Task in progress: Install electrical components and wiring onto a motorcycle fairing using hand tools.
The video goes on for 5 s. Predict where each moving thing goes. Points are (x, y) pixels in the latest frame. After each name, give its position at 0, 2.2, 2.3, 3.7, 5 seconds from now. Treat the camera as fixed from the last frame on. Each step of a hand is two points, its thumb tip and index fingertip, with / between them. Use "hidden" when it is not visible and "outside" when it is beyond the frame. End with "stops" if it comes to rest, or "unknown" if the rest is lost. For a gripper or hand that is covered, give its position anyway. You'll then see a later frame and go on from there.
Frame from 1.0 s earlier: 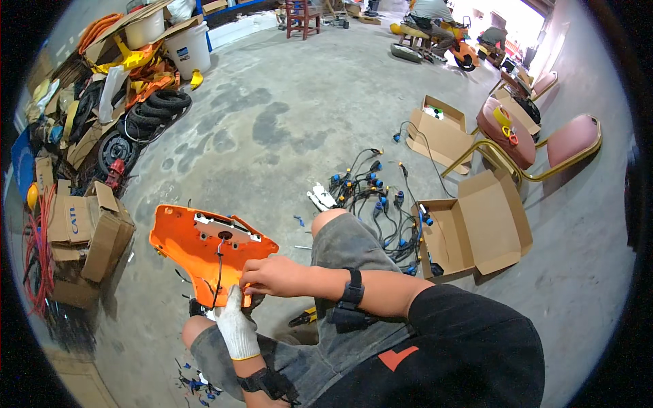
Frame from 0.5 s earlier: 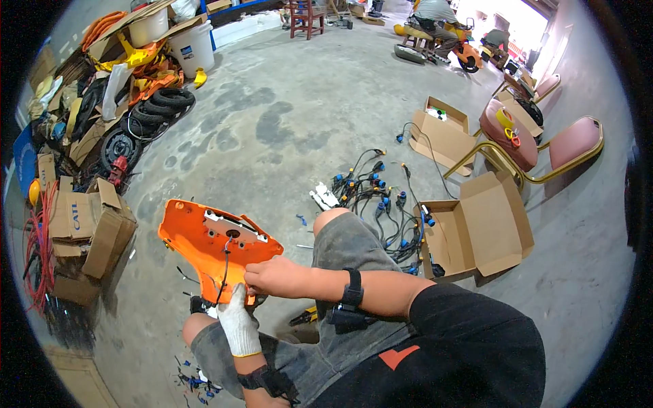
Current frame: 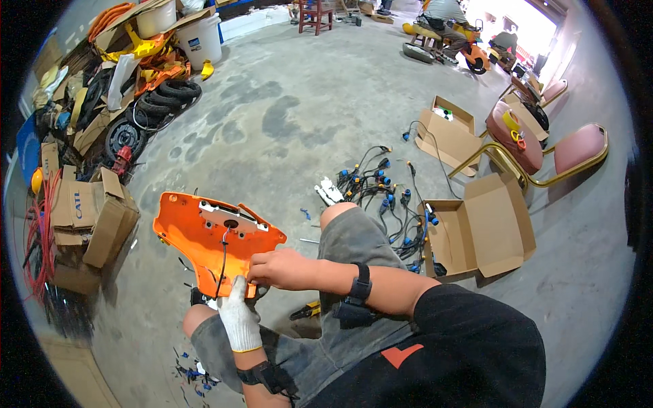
orange plastic motorcycle fairing: (217, 241) (221, 248) (222, 250) (281, 290) (277, 302)
black connector socket with yellow cap: hidden hidden hidden (254, 261) (250, 279)
left hand: (241, 278)/(237, 271) (240, 276)/(241, 263) (240, 275)/(242, 263) (246, 264)/(241, 257) (238, 268)/(242, 265)
right hand: (257, 287)/(256, 277) (263, 274)/(250, 266) (264, 277)/(250, 268) (256, 267)/(258, 266) (253, 278)/(254, 278)

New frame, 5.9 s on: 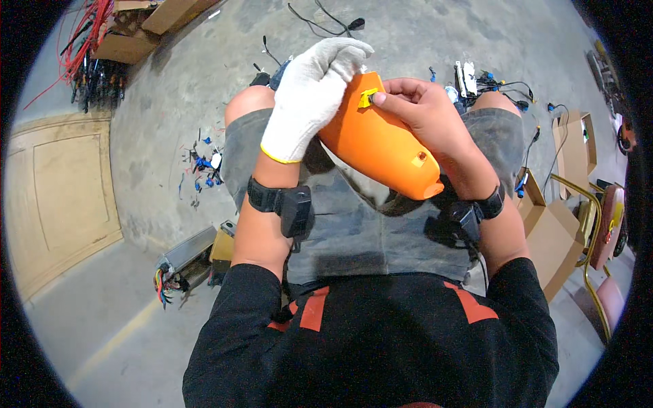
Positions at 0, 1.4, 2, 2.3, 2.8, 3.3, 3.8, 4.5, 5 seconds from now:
orange plastic motorcycle fairing: (380, 138) (386, 135) (387, 130) (390, 134) (396, 121) (392, 121) (396, 117) stops
black connector socket with yellow cap: (368, 98) (377, 89) (380, 79) (389, 76) (387, 74) (387, 69) (392, 69) stops
left hand: (361, 60)/(366, 55) (369, 98)/(363, 72) (373, 92)/(377, 58) (383, 88)/(392, 65) (371, 78)/(373, 68) (372, 75)/(375, 60) (375, 76)/(382, 57) (375, 75)/(384, 55) (383, 79)/(388, 58)
right hand: (376, 96)/(372, 97) (391, 89)/(376, 85) (392, 85)/(376, 79) (390, 90)/(378, 82) (401, 80)/(386, 67) (398, 83)/(385, 70) (404, 78)/(391, 66) stops

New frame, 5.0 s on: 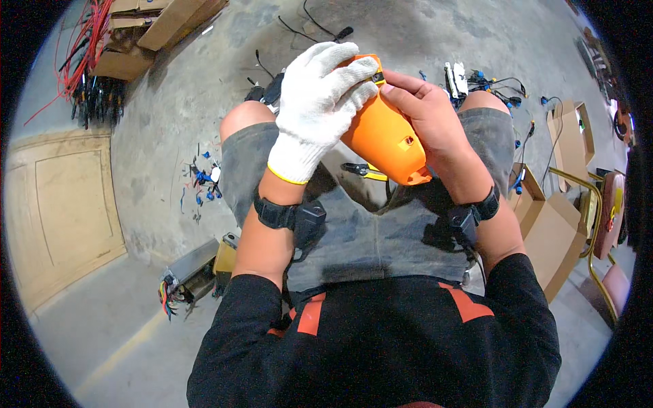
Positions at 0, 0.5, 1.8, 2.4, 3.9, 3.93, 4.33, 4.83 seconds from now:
orange plastic motorcycle fairing: (384, 126) (384, 130) (383, 129) (394, 148) (392, 157) (390, 155) (388, 160) (388, 162)
black connector socket with yellow cap: (377, 78) (376, 83) (366, 95) (372, 109) (369, 113) (368, 113) stops
left hand: (365, 87)/(368, 67) (362, 90)/(368, 71) (357, 102)/(361, 75) (365, 116)/(371, 84) (361, 122)/(366, 79) (360, 120)/(364, 77) (354, 121)/(357, 76) (355, 120)/(359, 81)
right hand: (383, 86)/(371, 77) (385, 89)/(372, 82) (377, 101)/(366, 93) (380, 98)/(371, 102) (373, 102)/(365, 116) (373, 101)/(365, 114) (373, 107)/(365, 110) (373, 110)/(369, 109)

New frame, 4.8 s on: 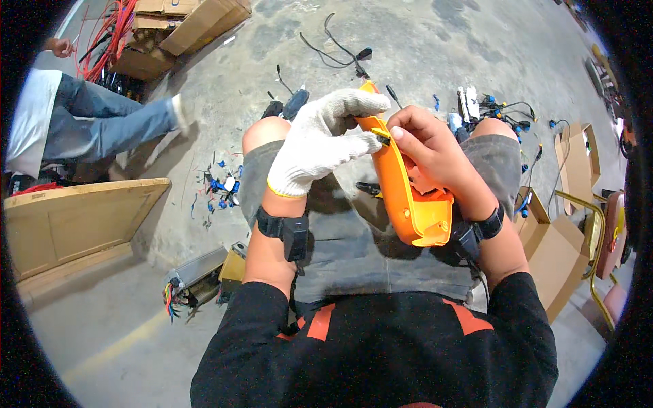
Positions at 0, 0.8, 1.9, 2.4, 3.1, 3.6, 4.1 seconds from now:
left hand: (374, 142)/(380, 105) (382, 150)/(391, 113) (378, 145)/(382, 107) (384, 149)/(390, 110) (372, 142)/(373, 100) (382, 150)/(384, 110) (373, 142)/(374, 102)
right hand: (390, 133)/(387, 131) (391, 130)/(384, 144) (390, 129)/(388, 134) (391, 129)/(387, 143) (390, 130)/(386, 130) (391, 133)/(390, 140) (391, 131)/(385, 131)

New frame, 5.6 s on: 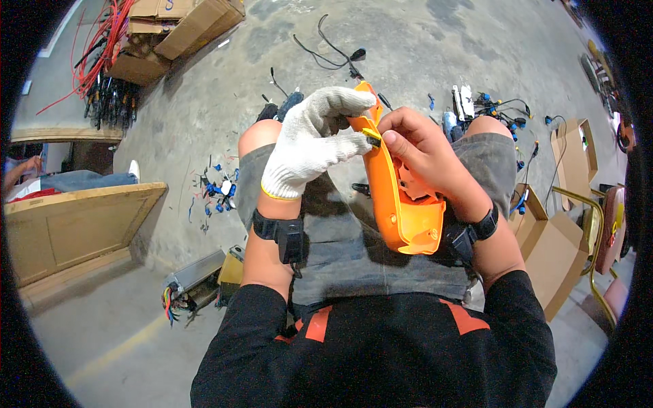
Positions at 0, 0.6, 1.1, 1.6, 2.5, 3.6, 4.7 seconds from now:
black connector socket with yellow cap: (372, 138) (380, 143) (374, 138) (381, 143) (384, 146) (375, 138) (374, 141)
left hand: (367, 144)/(364, 102) (372, 148)/(374, 109) (367, 145)/(366, 103) (373, 148)/(374, 107) (379, 152)/(377, 109) (368, 143)/(364, 104) (366, 148)/(360, 113)

